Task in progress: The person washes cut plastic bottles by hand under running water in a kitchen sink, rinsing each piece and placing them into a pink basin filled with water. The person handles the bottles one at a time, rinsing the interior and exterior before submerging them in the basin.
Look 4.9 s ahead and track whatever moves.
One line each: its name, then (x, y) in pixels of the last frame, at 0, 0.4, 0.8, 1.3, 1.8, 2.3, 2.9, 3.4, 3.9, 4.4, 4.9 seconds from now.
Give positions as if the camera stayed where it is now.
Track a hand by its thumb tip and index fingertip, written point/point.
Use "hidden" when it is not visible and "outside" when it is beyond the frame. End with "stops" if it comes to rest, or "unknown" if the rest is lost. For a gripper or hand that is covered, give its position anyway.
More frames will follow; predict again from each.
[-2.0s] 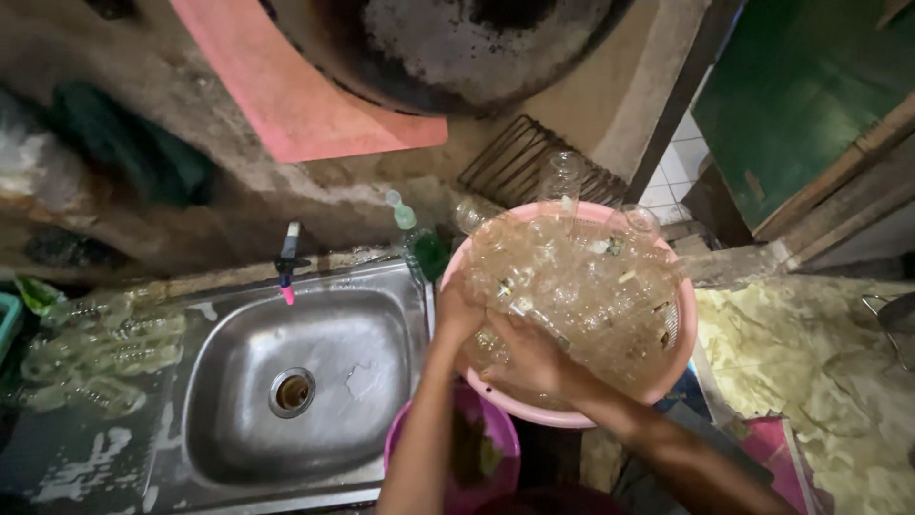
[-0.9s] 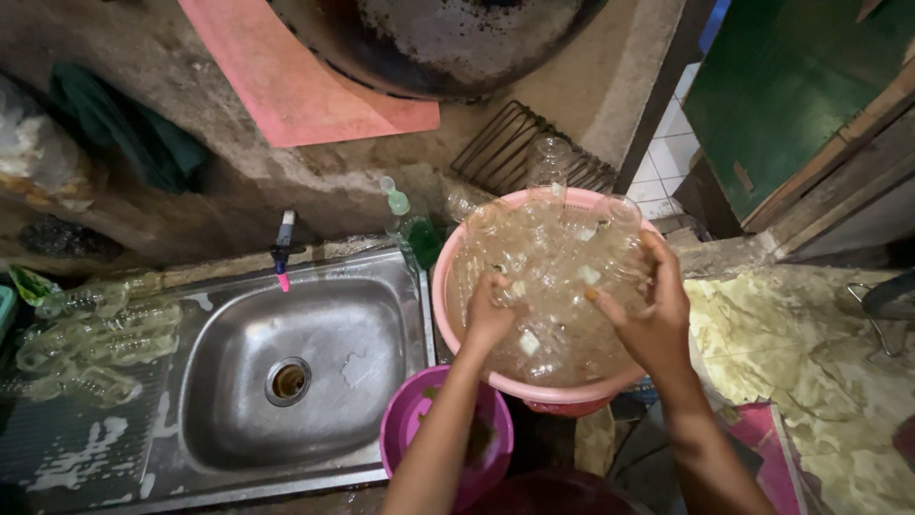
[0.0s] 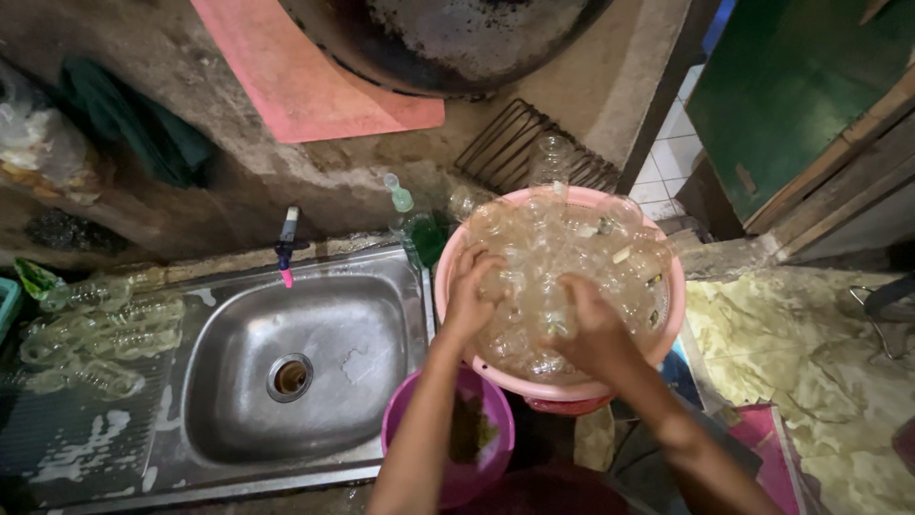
clear plastic bottle: hidden hidden hidden (621, 338) (664, 309) (629, 288) (627, 282) (629, 286) (629, 286) (629, 286) hidden
clear plastic bottle: hidden hidden hidden hidden (589, 300) (584, 289) (542, 295) hidden hidden hidden hidden
left hand: (504, 298)/(502, 267) (507, 285)/(489, 247) (522, 311)/(530, 291) (581, 339)/(601, 280) (592, 310)/(589, 248) (604, 316)/(584, 256) (535, 287)/(536, 253) (565, 341)/(508, 284) (525, 329)/(467, 276) (523, 334)/(469, 273) (556, 373)/(516, 298)
right hand: (546, 342)/(560, 277) (566, 319)/(587, 275) (572, 394)/(571, 336) (609, 368)/(625, 303) (654, 335)/(679, 269) (620, 307)/(644, 248) (620, 304)/(655, 239) (572, 371)/(570, 355) (569, 379)/(546, 351) (579, 367)/(571, 286) (593, 359)/(604, 288)

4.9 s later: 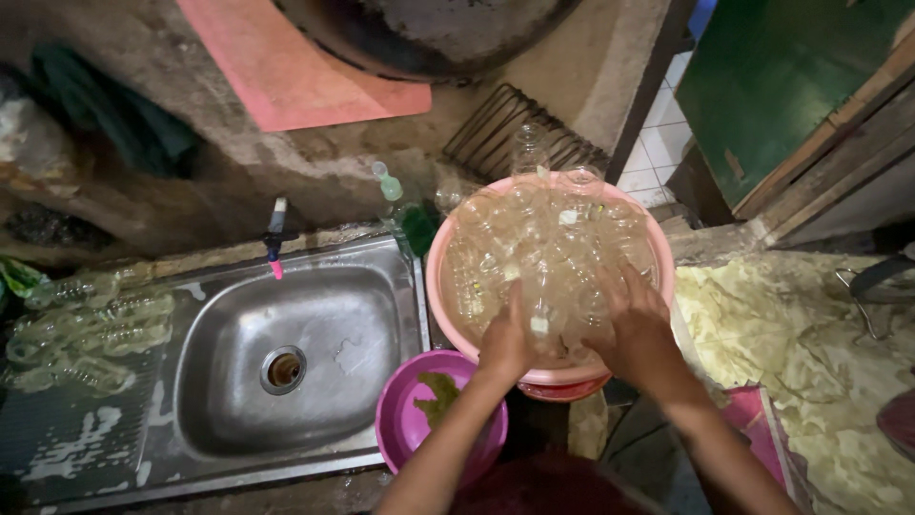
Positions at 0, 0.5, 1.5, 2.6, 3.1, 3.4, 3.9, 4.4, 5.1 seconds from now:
clear plastic bottle: hidden hidden (465, 258) (462, 293) (454, 292) (453, 294) (449, 284) stops
left hand: (549, 356)/(510, 282) (484, 316)/(474, 270) (463, 249)/(440, 237) (462, 258)/(454, 232) (461, 295)/(458, 289) (458, 285)/(457, 272) (499, 307)/(495, 298) (501, 293)/(500, 282) (496, 291)/(491, 279)
right hand: (587, 341)/(600, 271) (531, 356)/(510, 334) (482, 346)/(478, 338) (499, 315)/(465, 284) (508, 296)/(497, 264) (499, 323)/(478, 313) (554, 349)/(524, 318) (562, 293)/(556, 290) (555, 297)/(556, 262)

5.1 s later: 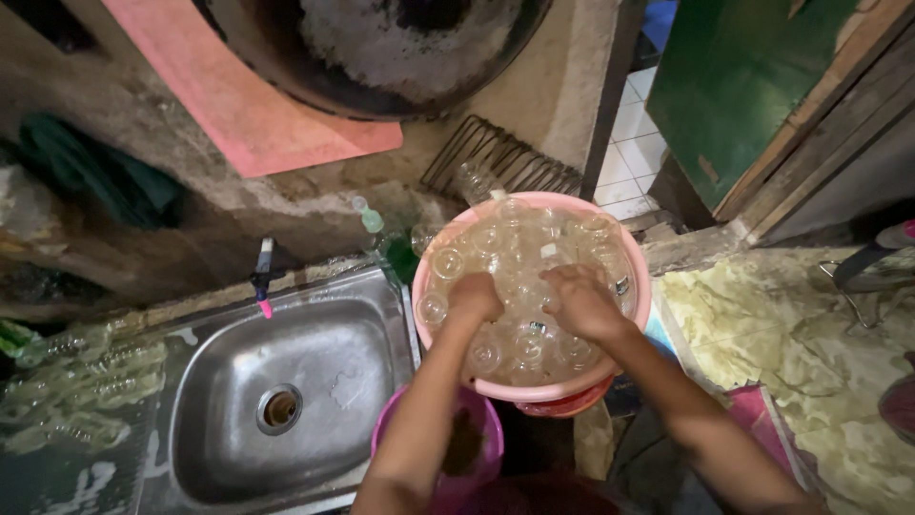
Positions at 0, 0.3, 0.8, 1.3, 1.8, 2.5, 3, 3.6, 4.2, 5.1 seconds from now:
clear plastic bottle: (483, 187) (483, 187) (483, 187) (483, 187) (483, 187) (483, 187) (430, 190) (439, 214) hidden hidden
left hand: (490, 310)/(485, 299) (497, 280)/(484, 263) (482, 273)/(480, 263) (454, 283)/(454, 264) (473, 304)/(476, 283) (447, 287)/(450, 265) (432, 251)/(404, 233) (444, 241)/(446, 222) (455, 242)/(446, 216) (505, 267)/(509, 233)
right hand: (546, 310)/(544, 276) (544, 309)/(543, 274) (537, 315)/(533, 278) (538, 273)/(544, 239) (524, 275)/(531, 231) (504, 294)/(497, 275) (471, 229)/(461, 191) (474, 222)/(474, 204) (528, 237)/(509, 235) (543, 231)/(547, 199)

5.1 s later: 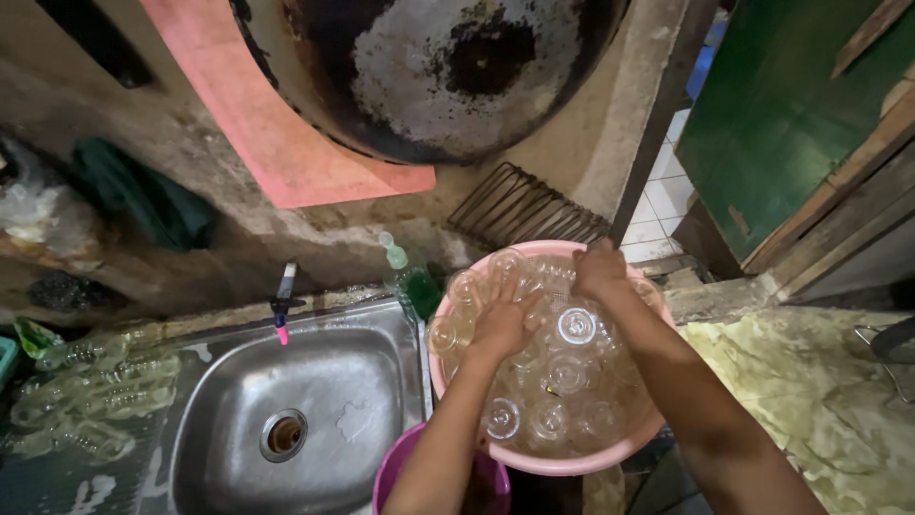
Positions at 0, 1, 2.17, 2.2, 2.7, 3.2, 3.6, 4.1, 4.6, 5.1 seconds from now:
clear plastic bottle: (506, 269) (528, 266) (518, 274) (519, 273) (516, 271) (520, 273) (514, 269) (513, 269) (514, 275) (511, 278)
clear plastic bottle: hidden hidden hidden hidden hidden hidden (572, 288) (600, 275) (576, 292) (564, 290)
left hand: (540, 326)/(544, 291) (525, 286)/(531, 257) (525, 296)/(519, 270) (526, 295)/(519, 270) (522, 296)/(519, 268) (524, 299)/(522, 274) (521, 294)/(517, 270) (519, 295)/(516, 273) (517, 315)/(522, 261) (533, 333)/(542, 274)
right hand: (577, 287)/(580, 253) (556, 297)/(549, 271) (579, 317)/(575, 298) (581, 317)/(576, 297) (576, 310)/(573, 297) (583, 292)/(583, 283) (600, 251)/(594, 240) (660, 251)/(655, 240) (604, 272)/(590, 268) (585, 292)/(582, 285)

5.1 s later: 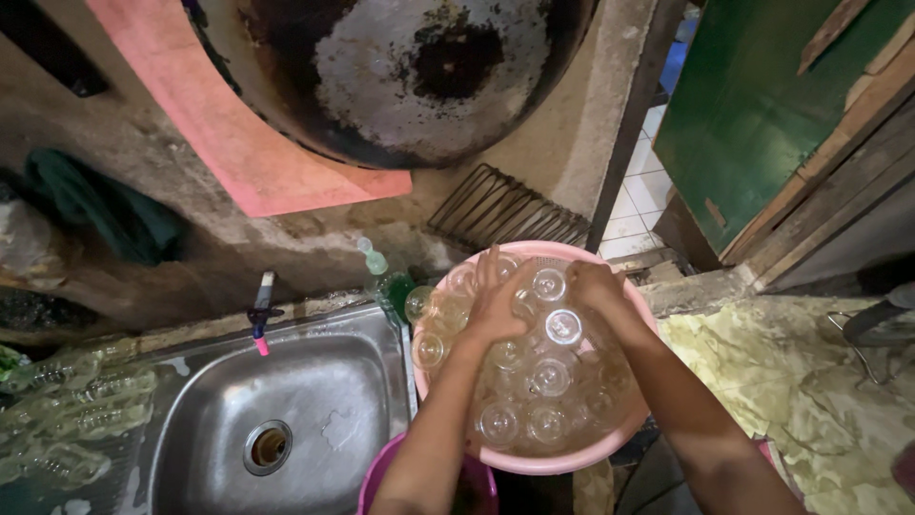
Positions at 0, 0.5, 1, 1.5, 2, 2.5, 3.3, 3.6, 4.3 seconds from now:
clear plastic bottle: hidden hidden (612, 274) (605, 302) (569, 302) (521, 300) (519, 299) (525, 300) (586, 299)
left hand: (525, 323)/(531, 263) (538, 293)/(539, 271) (545, 329)/(552, 299) (593, 346)/(572, 267) (574, 308)/(550, 259) (538, 308)/(498, 268) (539, 310)/(500, 272) (544, 312)/(513, 274) (605, 331)/(570, 255)
right hand: (574, 281)/(571, 274) (582, 307)/(579, 283) (600, 268)/(621, 226) (616, 317)/(619, 266) (586, 323)/(590, 323) (578, 324)/(577, 314) (582, 360)/(590, 344) (578, 355)/(570, 319) (599, 331)/(599, 260)

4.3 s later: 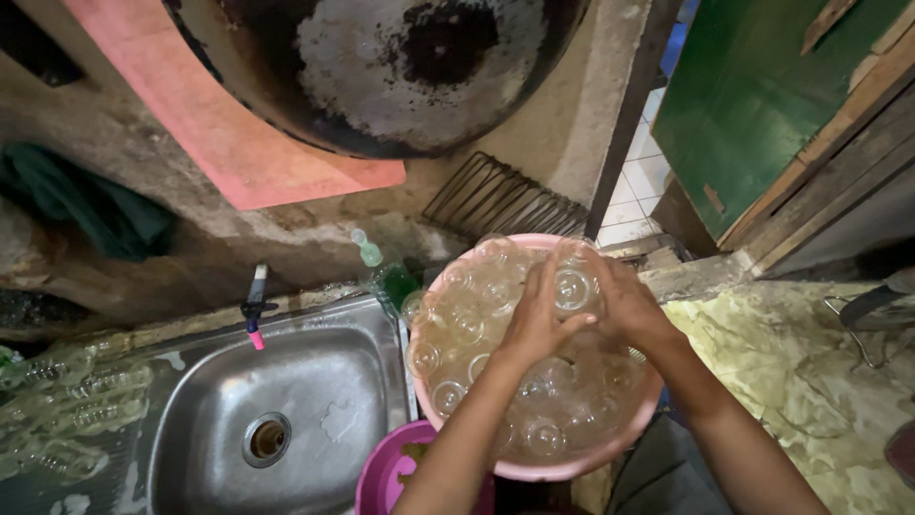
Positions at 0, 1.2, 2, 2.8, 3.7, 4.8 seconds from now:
clear plastic bottle: hidden (575, 296) (519, 284) stops
clear plastic bottle: hidden (462, 258) (396, 251) (387, 253) (417, 245) (410, 240)
left hand: (589, 322)/(553, 247) (466, 272)/(448, 242) (415, 258)/(374, 227) (411, 263)/(369, 232) (403, 268)/(371, 252) (397, 263)/(363, 248)
right hand: (583, 321)/(582, 250) (587, 296)/(607, 275) (487, 265)/(487, 255) (434, 290)/(437, 275) (464, 308)/(473, 290) (452, 322)/(467, 290)

